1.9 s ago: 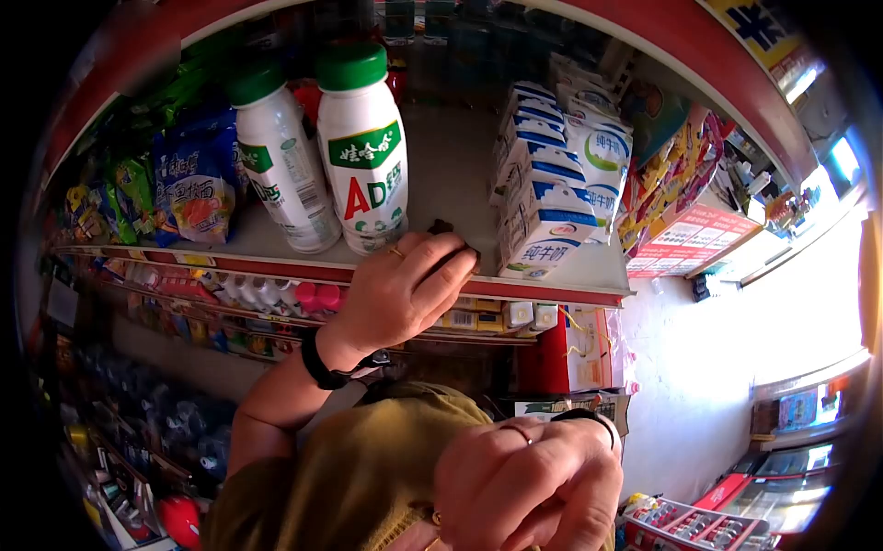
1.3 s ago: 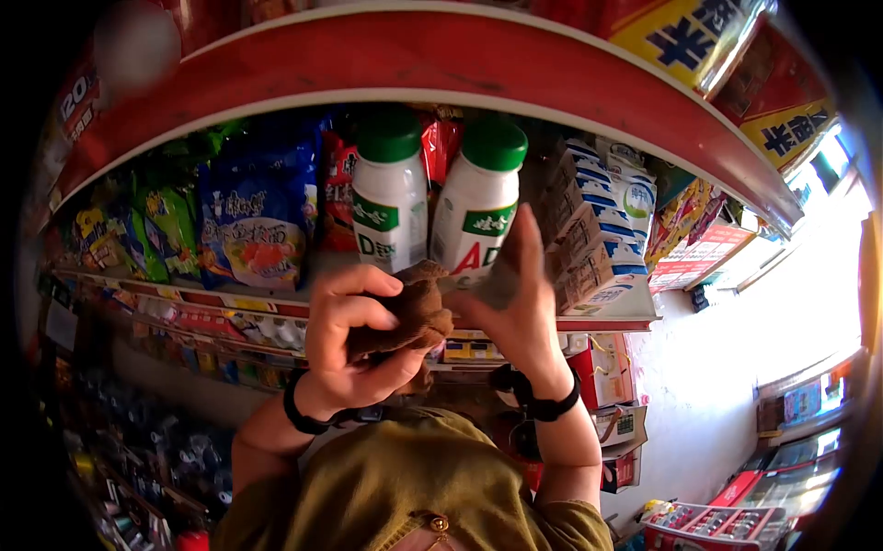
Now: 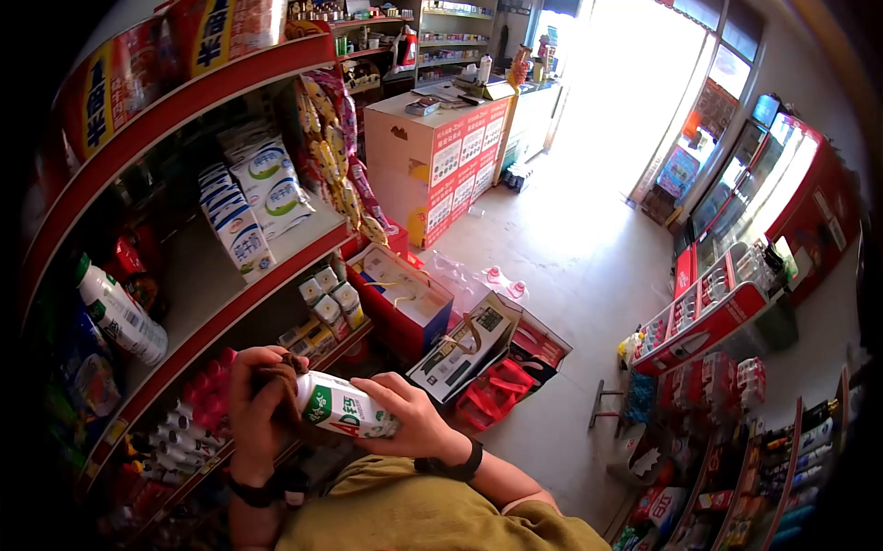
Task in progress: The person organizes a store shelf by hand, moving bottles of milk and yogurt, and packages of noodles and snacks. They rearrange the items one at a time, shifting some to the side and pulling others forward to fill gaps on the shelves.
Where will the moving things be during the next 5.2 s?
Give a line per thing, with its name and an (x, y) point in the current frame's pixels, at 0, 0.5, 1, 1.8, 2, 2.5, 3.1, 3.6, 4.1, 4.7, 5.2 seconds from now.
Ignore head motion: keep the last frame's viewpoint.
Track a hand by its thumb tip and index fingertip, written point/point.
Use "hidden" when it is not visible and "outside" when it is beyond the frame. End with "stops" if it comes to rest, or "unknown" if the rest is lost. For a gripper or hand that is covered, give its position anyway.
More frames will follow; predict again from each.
white AD milk bottle with green cap: (338, 405) (349, 406) (338, 406) (323, 371) (323, 369) (326, 378) (344, 353) (316, 374) (275, 447) (277, 427) (262, 409)
brown cleaning cloth: (280, 394) (284, 395) (290, 409) (294, 372) (275, 401) (283, 404) (281, 412) (298, 397) (248, 376) (255, 401) (238, 379)
left hand: (274, 374)/(276, 357) (259, 362)/(278, 335) (246, 350)/(282, 340) (294, 381)/(296, 357) (266, 395)/(266, 343) (306, 406)/(303, 380) (260, 415)/(276, 389) (280, 401)/(277, 384) (231, 409)/(247, 385) (223, 393)/(230, 369) (226, 386)/(231, 353)
right hand: (362, 434)/(356, 376) (376, 435)/(362, 373) (375, 446)/(347, 379) (353, 416)/(333, 360) (354, 415)/(334, 361) (375, 410)/(338, 372) (389, 373)/(344, 355) (363, 405)/(323, 376) (343, 476)/(295, 419) (327, 463)/(290, 406) (322, 456)/(290, 392)

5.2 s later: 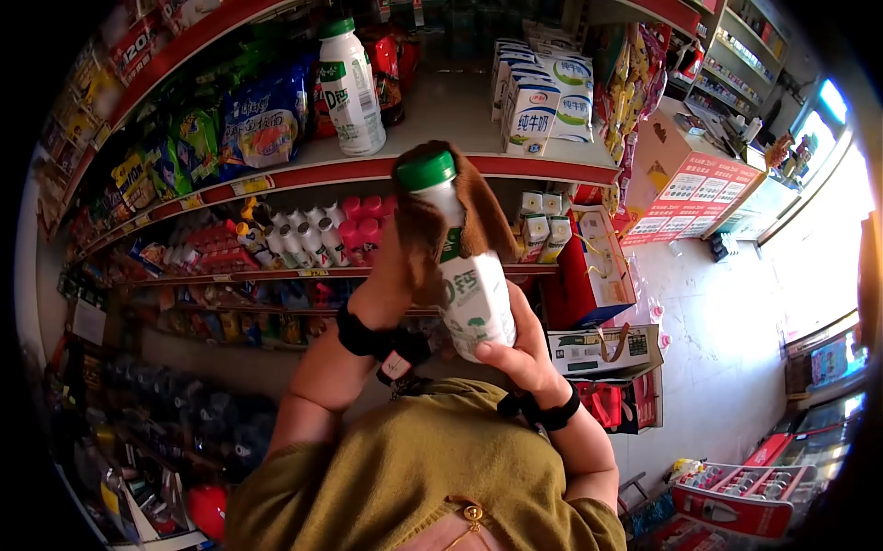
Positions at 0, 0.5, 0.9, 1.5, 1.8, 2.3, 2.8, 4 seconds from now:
white AD milk bottle with green cap: (458, 262) (528, 223) (545, 277) (566, 293) (569, 306) (598, 330) (602, 358) (599, 369)
brown cleaning cloth: (453, 220) (499, 285) (487, 294) (440, 96) (439, 104) (461, 89) (452, 82) (454, 83)
left hand: (436, 217)/(461, 194) (508, 303)/(510, 238) (485, 333)/(502, 276) (427, 107)/(430, 59) (449, 137)/(446, 128) (466, 104)/(465, 102) (448, 92)/(454, 86) (468, 88)/(464, 87)
right hand: (471, 343)/(484, 268) (481, 327)/(552, 246) (539, 271)/(589, 216) (578, 252)/(612, 212) (581, 263)/(612, 229) (622, 297)/(649, 267) (624, 321)/(649, 296) (622, 333)/(648, 310)

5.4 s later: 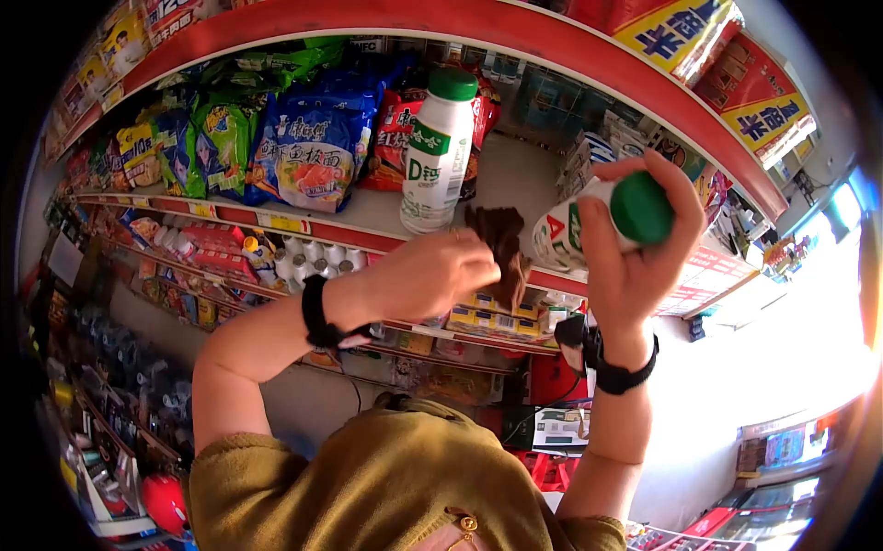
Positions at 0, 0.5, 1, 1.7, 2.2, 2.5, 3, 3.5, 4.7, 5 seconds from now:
white AD milk bottle with green cap: (593, 225) (538, 171) (548, 165) stops
white AD milk bottle with green cap: (437, 154) (437, 154) (437, 154) (499, 273) (519, 346) (518, 340) (528, 314) (497, 328) (563, 388) (626, 362)
brown cleaning cloth: (499, 248) (408, 292) (386, 295) (401, 197) (532, 289) (539, 277) (470, 195) (524, 242) (646, 356) (581, 387)
left hand: (471, 286)/(487, 273) (375, 317)/(398, 306) (359, 304)/(383, 293) (363, 169)/(379, 154) (516, 358)/(550, 262) (533, 333)/(539, 241) (441, 254)/(453, 203) (527, 297)/(527, 201) (611, 319)/(671, 335) (588, 430)/(609, 410)
right hand: (591, 195)/(653, 151) (535, 98)/(582, 87) (454, 124)/(527, 63) (458, 292)/(553, 189) (500, 366)/(574, 294) (510, 376)/(592, 322) (530, 395)/(583, 333) (509, 406)/(562, 340) (557, 478)/(592, 407) (572, 417)/(635, 389)

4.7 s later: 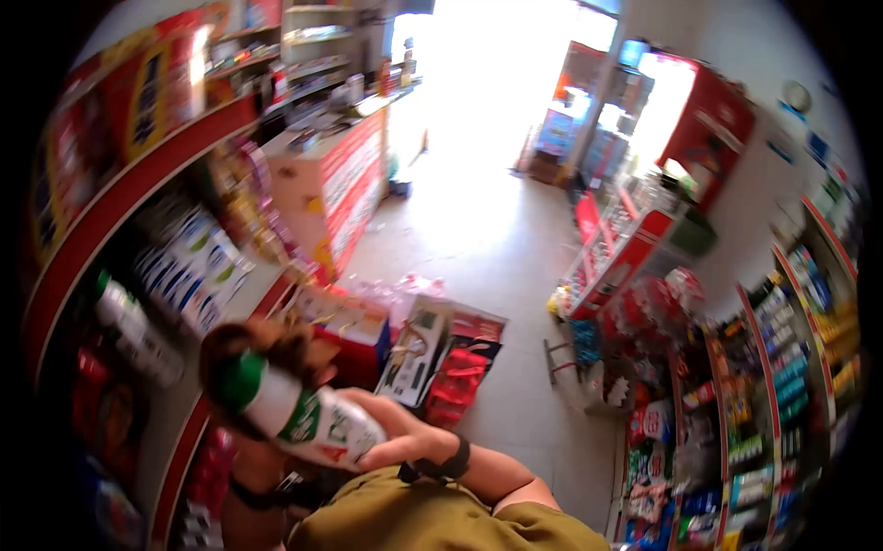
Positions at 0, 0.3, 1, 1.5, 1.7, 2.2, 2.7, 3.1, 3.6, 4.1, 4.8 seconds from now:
white AD milk bottle with green cap: (299, 413) (291, 343) (289, 372) (280, 362) (280, 366) (298, 354) (327, 351) (327, 325) (276, 316) (141, 349) (126, 377)
brown cleaning cloth: (255, 355) (290, 407) (243, 427) (172, 451) (159, 419) (169, 428) (204, 368) (161, 464) (189, 396) (152, 472) (149, 507)
left hand: (199, 392)/(254, 314) (335, 412)/(319, 388) (244, 410)/(250, 384) (171, 460)/(136, 433) (210, 426)/(179, 395) (197, 443)/(172, 416) (232, 397)/(205, 358) (170, 477)/(150, 467) (216, 410)/(196, 384) (156, 474)/(146, 483) (167, 428)/(133, 407)
right hand: (363, 464)/(320, 397) (314, 426)/(314, 351) (343, 441)/(285, 410) (328, 408)/(293, 390) (329, 416)/(290, 395) (350, 408)/(303, 384) (374, 405)/(324, 381) (374, 380)/(317, 353) (303, 381)/(256, 331) (168, 416)/(158, 373) (122, 344)/(115, 301)

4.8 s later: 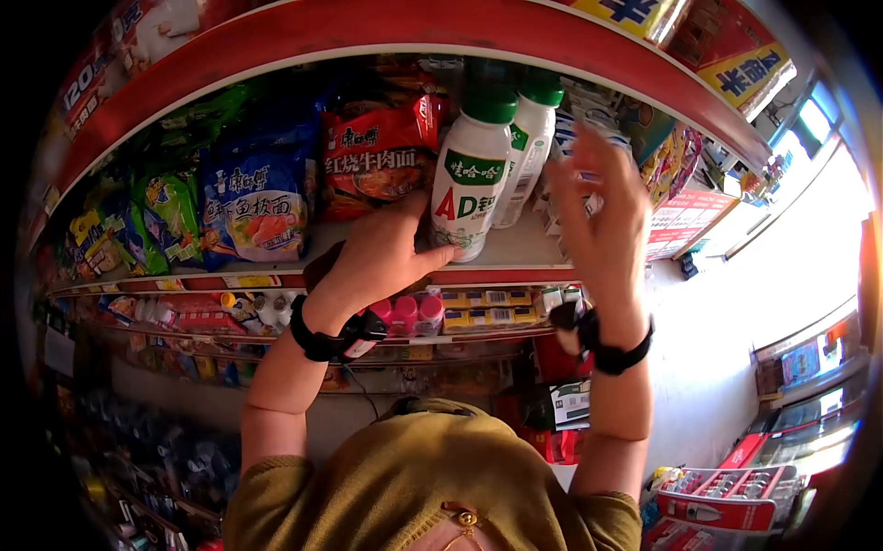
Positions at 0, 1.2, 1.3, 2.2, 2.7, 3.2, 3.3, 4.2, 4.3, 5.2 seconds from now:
white AD milk bottle with green cap: (470, 176) (488, 178) (487, 178) (488, 188) stops
brown cleaning cloth: (327, 266) (348, 267) (352, 264) (397, 252) (367, 256) (401, 302) (401, 334) (229, 196) (225, 220) (293, 102)
left hand: (452, 252)/(437, 198) (483, 255)/(460, 208) (484, 254)/(462, 205) (423, 285)/(401, 235) (377, 280)/(357, 240) (391, 307)/(396, 275) (411, 321)/(413, 280) (238, 276)/(227, 250) (239, 279)/(230, 255) (266, 277)/(251, 226)
right hand: (540, 170)/(570, 134) (586, 245)/(614, 210) (572, 248)/(601, 218) (578, 249)/(593, 220) (577, 250)/(597, 219) (479, 333)/(481, 282) (418, 352)/(409, 292) (242, 215)/(221, 191) (229, 255)/(205, 233) (281, 97)/(287, 88)

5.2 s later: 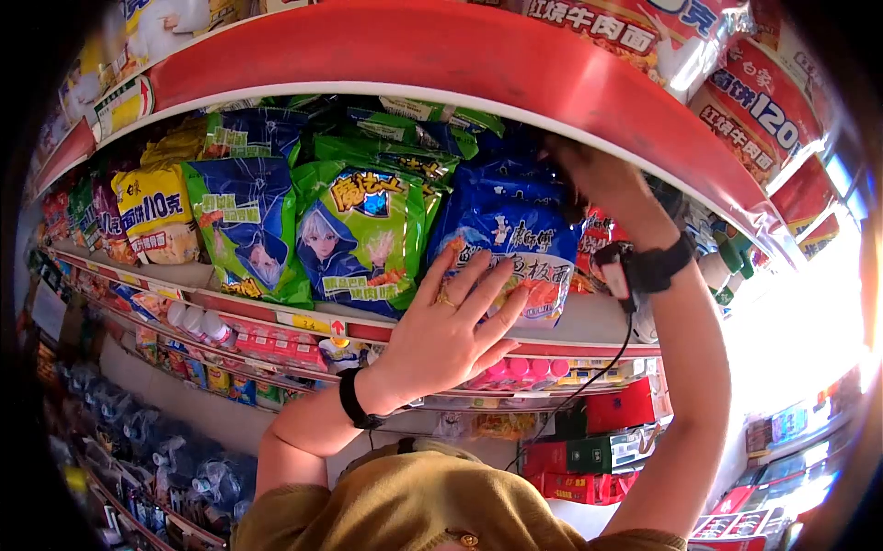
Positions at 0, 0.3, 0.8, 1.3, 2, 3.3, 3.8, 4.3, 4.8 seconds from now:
brown cleaning cloth: (556, 163) (544, 163) (521, 165) (496, 167) (587, 312) (481, 287) (537, 269) (525, 300) (539, 324)
left hand: (508, 343)/(522, 289) (507, 343)/(523, 291) (507, 342)/(523, 291) (507, 342)/(525, 288) (512, 335)/(526, 284) (489, 327)/(458, 222) (513, 362)/(502, 254) (510, 365)/(499, 263) (511, 358)/(519, 291)
right hand: (549, 151)/(545, 141) (564, 117)/(552, 102) (567, 102)/(562, 94) (538, 170)/(522, 162) (580, 324)/(578, 312) (478, 338)/(463, 301) (552, 271)/(550, 229) (537, 334)/(528, 291) (540, 352)/(544, 317)

